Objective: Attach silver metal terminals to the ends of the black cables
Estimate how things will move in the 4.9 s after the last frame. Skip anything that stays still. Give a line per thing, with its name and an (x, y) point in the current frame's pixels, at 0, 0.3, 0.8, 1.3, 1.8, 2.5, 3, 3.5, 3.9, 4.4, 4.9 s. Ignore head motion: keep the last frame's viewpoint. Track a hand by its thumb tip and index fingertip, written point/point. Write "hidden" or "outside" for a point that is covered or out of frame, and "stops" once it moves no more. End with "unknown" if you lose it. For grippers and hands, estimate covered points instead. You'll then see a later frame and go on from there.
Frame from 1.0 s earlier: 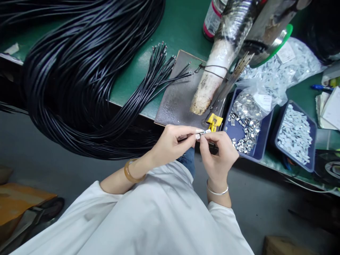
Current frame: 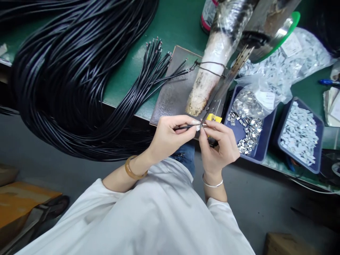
black cable: hidden hidden hidden hidden (127, 96) (132, 162) (193, 137) (189, 144) (187, 141) (186, 143) (181, 136)
silver metal terminal: (202, 125) (201, 126) (201, 132) hidden hidden hidden hidden hidden hidden hidden hidden
silver metal terminal: hidden hidden hidden hidden hidden (234, 121) (208, 132) (205, 138) (204, 138) (203, 141) (199, 136)
left hand: (198, 128)/(200, 129) (198, 130)/(198, 132) (197, 135)/(197, 137) (144, 99)/(138, 87) (117, 108)/(122, 104) (220, 187)/(225, 185) (201, 143)/(199, 138) (199, 142)/(203, 140) (204, 142)/(198, 145) (207, 150)/(199, 151) (200, 141)/(194, 139)
right hand: (202, 130)/(202, 130) (200, 133)/(200, 134) (202, 132)/(202, 132) (246, 163)/(280, 157) (236, 125)/(237, 128) (235, 124)/(235, 127) (213, 137)/(213, 138) (206, 139)/(205, 138) (207, 138)/(205, 139) (207, 140)/(205, 141) (204, 145)/(207, 145)

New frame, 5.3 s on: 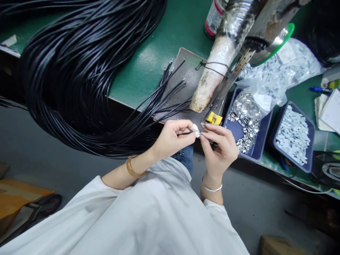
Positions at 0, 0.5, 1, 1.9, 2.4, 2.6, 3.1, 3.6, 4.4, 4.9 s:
black cable: (185, 133) (186, 133) (188, 133) (189, 136) (185, 126) (186, 125) stops
silver metal terminal: (201, 133) (200, 135) (204, 134) (202, 139) (203, 127) (203, 126) (204, 123) stops
left hand: (200, 138)/(196, 137) (205, 140)/(193, 141) (208, 142)/(196, 142) (206, 144)/(196, 143) (204, 129)/(199, 131) (206, 127)/(200, 132) (201, 125)/(199, 129) stops
right hand: (201, 136)/(201, 134) (201, 138)/(200, 137) (211, 141)/(214, 142) (204, 138)/(205, 138) (212, 136)/(214, 136) (206, 134)/(208, 135) (205, 130)/(206, 130) stops

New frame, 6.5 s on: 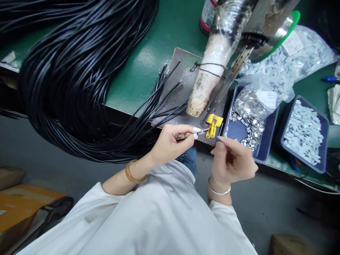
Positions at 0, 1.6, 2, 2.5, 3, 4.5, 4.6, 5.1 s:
black cable: (183, 137) (184, 129) (183, 131) hidden hidden hidden hidden hidden
black cable: hidden hidden hidden hidden (113, 69) (183, 140) (182, 140) (185, 144)
left hand: (199, 137)/(204, 138) (200, 128)/(202, 129) (196, 131)/(198, 134) (174, 128)/(176, 121) (131, 90)/(126, 93) (206, 143)/(197, 144) (205, 143)/(199, 142) (199, 143)/(198, 147)

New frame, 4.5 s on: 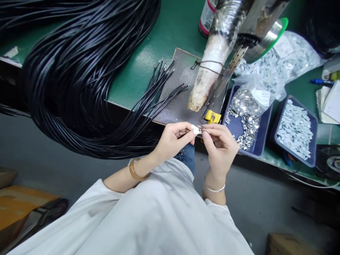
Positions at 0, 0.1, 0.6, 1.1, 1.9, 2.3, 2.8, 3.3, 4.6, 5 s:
black cable: (184, 134) (183, 134) (185, 139) (182, 130) (185, 125) (185, 123) (184, 123) (185, 122) (186, 130) (185, 129)
silver metal terminal: (201, 129) (201, 129) (201, 133) (199, 130) (202, 123) (202, 120) (202, 120) (203, 120) (204, 129) (203, 127)
left hand: (205, 136)/(197, 138) (205, 136)/(199, 136) (199, 137)/(198, 141) (201, 132)/(197, 133) (199, 124)/(199, 127) (200, 121)/(200, 124) (198, 122)/(198, 126) (198, 123)/(198, 125) (199, 133)/(196, 135) (198, 130)/(196, 134)
right hand: (204, 132)/(202, 132) (204, 132)/(202, 132) (203, 136)/(202, 135) (217, 136)/(215, 131) (204, 132)/(204, 135) (203, 128)/(204, 132) (203, 129)/(204, 131) (202, 129)/(204, 130) (206, 129)/(206, 127) (211, 128)/(212, 127)

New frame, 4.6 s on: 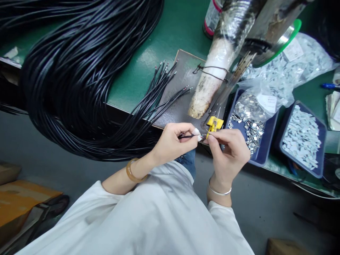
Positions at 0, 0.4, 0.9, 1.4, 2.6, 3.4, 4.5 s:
silver metal terminal: (206, 136) (204, 134) (204, 128) (204, 131) (203, 135) (202, 137) (203, 131)
left hand: (200, 140)/(197, 142) (199, 137)/(197, 141) (199, 131)/(199, 134) (199, 132)/(197, 135) (199, 138)/(192, 141) (199, 140)/(198, 144) (197, 133)/(200, 138)
right hand: (207, 136)/(207, 135) (213, 136)/(213, 135) (205, 135)/(205, 135) (203, 139)/(205, 140) (204, 140)/(206, 142) (209, 141)/(212, 141) (203, 137)/(202, 137)

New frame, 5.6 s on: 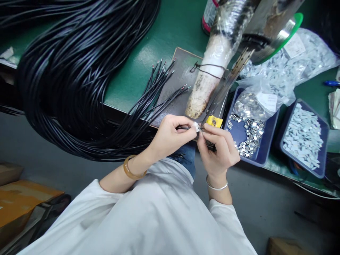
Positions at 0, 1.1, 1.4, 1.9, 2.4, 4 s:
black cable: (183, 127) (182, 132) (181, 132) (183, 132) (183, 132) (191, 154)
silver metal terminal: (200, 128) (200, 132) (202, 130) (202, 126) (201, 129) (202, 156)
left hand: (197, 129)/(196, 136) (196, 134)/(198, 137) (194, 132)/(199, 133) (194, 129)/(199, 129) (195, 131)/(196, 136) (187, 153)/(194, 152)
right hand: (200, 134)/(201, 136) (204, 136)/(205, 136) (221, 141)/(229, 137) (201, 133)/(202, 135) (200, 136)/(201, 139) (253, 146)/(260, 143)

